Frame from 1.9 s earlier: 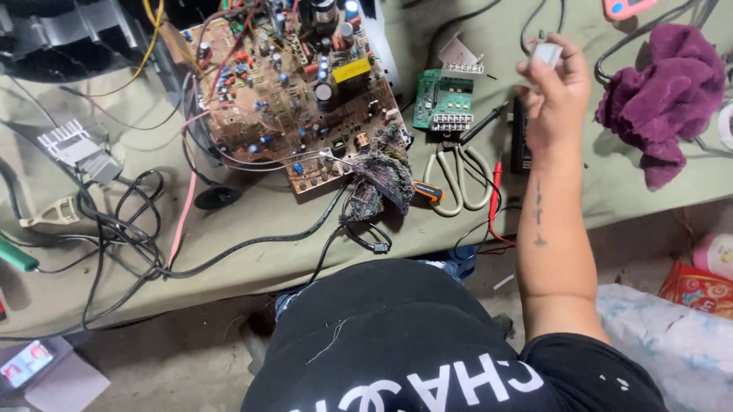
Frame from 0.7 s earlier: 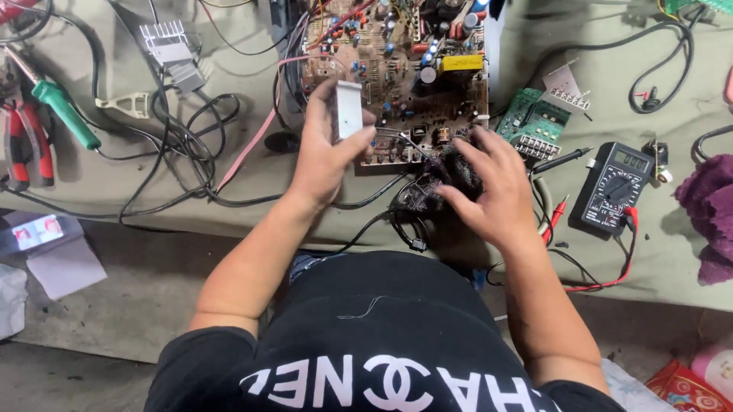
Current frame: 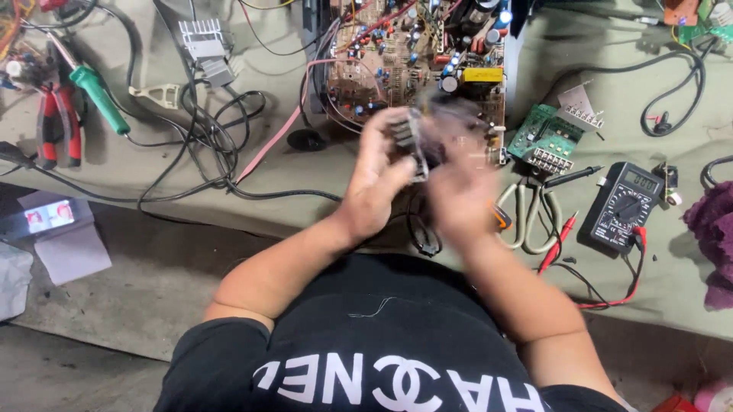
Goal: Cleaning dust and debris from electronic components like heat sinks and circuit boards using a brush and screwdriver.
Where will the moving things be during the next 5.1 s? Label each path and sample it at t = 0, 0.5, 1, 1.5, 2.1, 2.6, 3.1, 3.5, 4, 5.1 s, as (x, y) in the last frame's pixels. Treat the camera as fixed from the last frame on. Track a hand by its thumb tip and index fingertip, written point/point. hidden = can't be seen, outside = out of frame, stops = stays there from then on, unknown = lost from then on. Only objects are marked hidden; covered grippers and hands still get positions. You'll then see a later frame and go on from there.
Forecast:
narrow finned aluminium heat sink: (410, 145) (374, 145) (367, 141) (370, 144) (402, 170) (418, 170) (396, 156) (413, 167) (422, 177) (415, 152)
dark frayed cleaning rag: (449, 128) (407, 159) (384, 194) (404, 142) (416, 184) (434, 163) (408, 172) (429, 177) (440, 176) (469, 149)
left hand: (402, 158)/(395, 107) (353, 144)/(378, 123) (391, 151)/(372, 110) (340, 127)/(377, 108) (397, 183)/(414, 152) (416, 194)/(425, 153) (365, 137)/(409, 123) (408, 171)/(422, 146) (417, 183)/(431, 152) (404, 147)/(420, 125)
right hand: (423, 175)/(446, 129) (372, 245)/(374, 192) (394, 224)/(396, 192) (406, 182)/(403, 154) (425, 170)/(418, 138) (431, 171)/(417, 151) (422, 172)/(410, 136) (435, 164)/(419, 159) (441, 172)/(427, 165) (478, 158)/(465, 143)

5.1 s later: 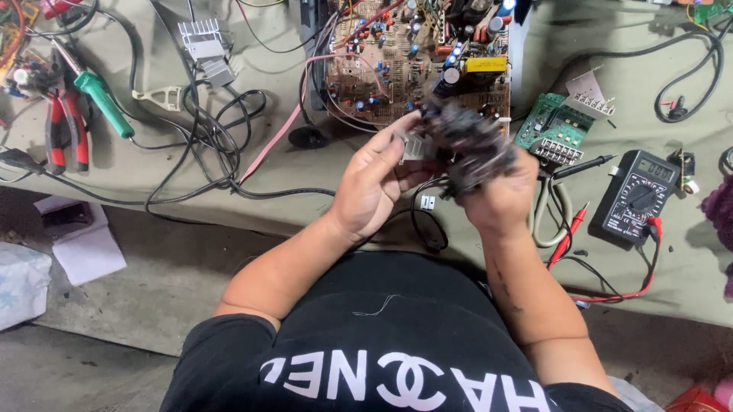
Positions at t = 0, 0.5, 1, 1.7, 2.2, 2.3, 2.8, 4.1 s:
narrow finned aluminium heat sink: (413, 148) (419, 144) (460, 171) (411, 153) (408, 169) (407, 174) (410, 180) (417, 162)
dark frayed cleaning rag: (470, 143) (544, 116) (485, 136) (531, 140) (448, 162) (448, 161) (448, 171) (469, 154)
left hand: (402, 144)/(417, 121) (398, 157)/(412, 119) (455, 207)/(451, 157) (404, 152)/(414, 120) (414, 162)/(417, 147) (424, 176)/(421, 153) (430, 183)/(419, 167) (415, 146)/(428, 127)
right hand: (477, 152)/(463, 137) (553, 121)/(544, 100) (485, 128)/(486, 123) (552, 124)/(540, 105) (433, 155)/(430, 130) (434, 150)/(435, 133) (433, 165)/(439, 146) (476, 126)/(458, 124)

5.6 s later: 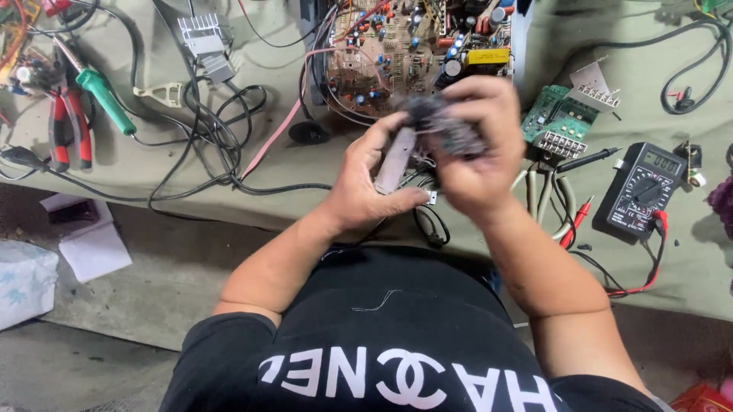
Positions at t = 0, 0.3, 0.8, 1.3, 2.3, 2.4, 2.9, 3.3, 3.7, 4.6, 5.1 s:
narrow finned aluminium heat sink: (395, 160) (392, 170) (386, 171) hidden hidden hidden hidden (431, 151) hidden hidden hidden
dark frayed cleaning rag: (447, 128) (407, 149) (401, 161) (394, 166) (402, 161) (397, 158) (423, 158) (434, 154) (425, 140) (419, 140) (423, 146)
left hand: (424, 194)/(412, 112) (384, 156)/(406, 128) (377, 155)/(399, 126) (372, 157)/(401, 131) (402, 177)/(403, 110) (400, 171)/(405, 109) (442, 182)/(442, 115) (458, 172)/(447, 111) (430, 164)/(430, 111) (428, 167)/(421, 116) (431, 175)/(427, 126)
right hand: (428, 133)/(445, 121) (412, 157)/(408, 144) (404, 155)/(395, 143) (398, 168)/(393, 159) (398, 160)/(401, 134) (395, 161)/(399, 122) (423, 179)/(418, 133) (437, 134)/(424, 129) (427, 127)/(418, 131) (421, 127)/(414, 125) (417, 144)/(418, 112)

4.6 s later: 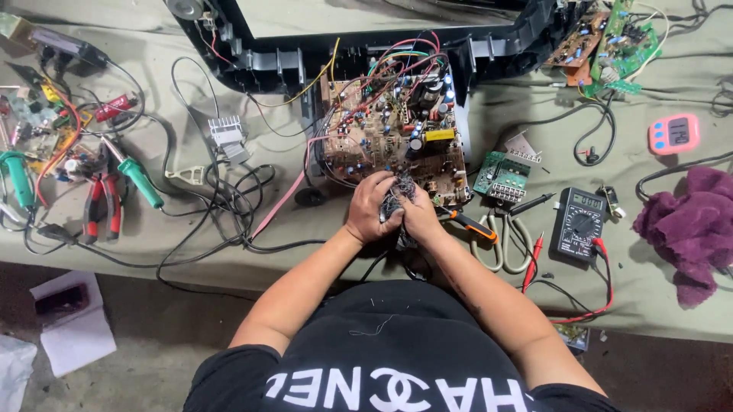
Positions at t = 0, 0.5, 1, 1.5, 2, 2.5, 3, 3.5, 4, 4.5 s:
narrow finned aluminium heat sink: hidden hidden hidden hidden (380, 199) (380, 186) (387, 185) (393, 185) (376, 174) (386, 166)
dark frayed cleaning rag: (397, 197) (401, 201) (396, 196) (399, 226) (440, 220) (427, 172) (407, 171) (458, 154) (437, 154) (405, 179)
left hand: (405, 213)/(396, 177) (408, 219)/(401, 183) (398, 210)/(393, 175) (411, 258)/(401, 205) (362, 196)/(390, 187) (364, 170)/(381, 164) (392, 183)/(389, 163) (378, 163)/(392, 153) (369, 162)/(367, 140) (392, 204)/(394, 162)
right hand: (397, 187)/(392, 186) (396, 200)/(394, 177) (395, 191)/(390, 189) (406, 229)/(393, 209) (432, 212)/(442, 186) (433, 168)/(439, 139) (402, 169)/(401, 152) (462, 132)/(449, 134) (461, 153)/(459, 138) (391, 181)/(400, 145)

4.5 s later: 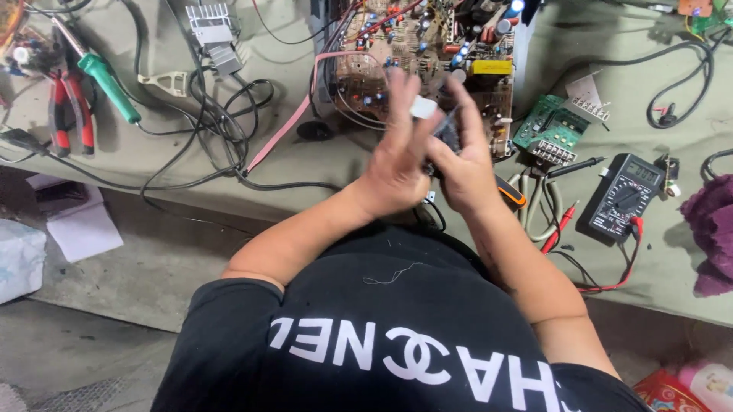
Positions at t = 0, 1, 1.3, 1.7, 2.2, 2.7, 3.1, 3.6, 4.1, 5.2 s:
narrow finned aluminium heat sink: (421, 114) (435, 133) (439, 175) (440, 180) (441, 186) (434, 143) (435, 144) (435, 144) (457, 159) (211, 26)
dark frayed cleaning rag: (444, 135) (435, 150) (468, 157) (445, 144) (467, 157) (517, 114) (427, 140) (455, 148) (499, 133) (514, 127)
left hand: (419, 160)/(438, 118) (435, 179)/(441, 107) (446, 199)/(464, 132) (424, 165)/(448, 114) (452, 215)/(456, 138) (445, 184)/(445, 106) (434, 178)/(440, 101) (464, 191)/(460, 108) (466, 197)/(471, 112) (236, 48)/outside
right hand: (426, 138)/(444, 84) (417, 183)/(431, 110) (467, 135)/(436, 110) (464, 156)/(492, 83) (468, 134)/(444, 118) (498, 124)/(510, 119) (432, 160)/(433, 143) (468, 153)/(493, 136) (518, 125)/(522, 100) (500, 131)/(518, 110)

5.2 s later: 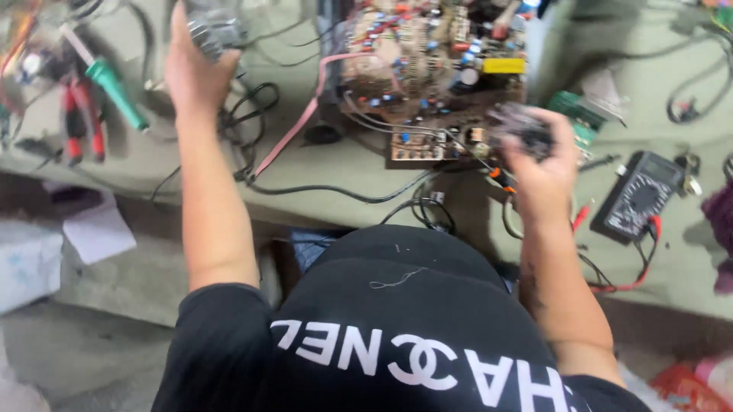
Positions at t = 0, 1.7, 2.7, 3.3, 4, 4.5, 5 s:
narrow finned aluminium heat sink: (213, 34) (204, 49) stops
dark frayed cleaning rag: (523, 130) (496, 146) (496, 146) (487, 147) (441, 94) (501, 144) (482, 157)
wide flat aluminium heat sink: (600, 87) (694, 69) (448, 160) (403, 117) (435, 131) (461, 144) (448, 146)
left hand: (239, 54)/(178, 5) (324, 78)/(314, 47) (436, 169)/(454, 122) (392, 107)/(417, 98) (438, 167)/(443, 110) (485, 196)/(451, 106) (481, 197)/(463, 109)
right hand: (509, 137)/(528, 115) (696, 56)/(697, 57) (430, 173)/(430, 178) (502, 165)/(502, 145) (435, 141)/(445, 99) (481, 140)/(481, 140) (461, 147)/(470, 160)

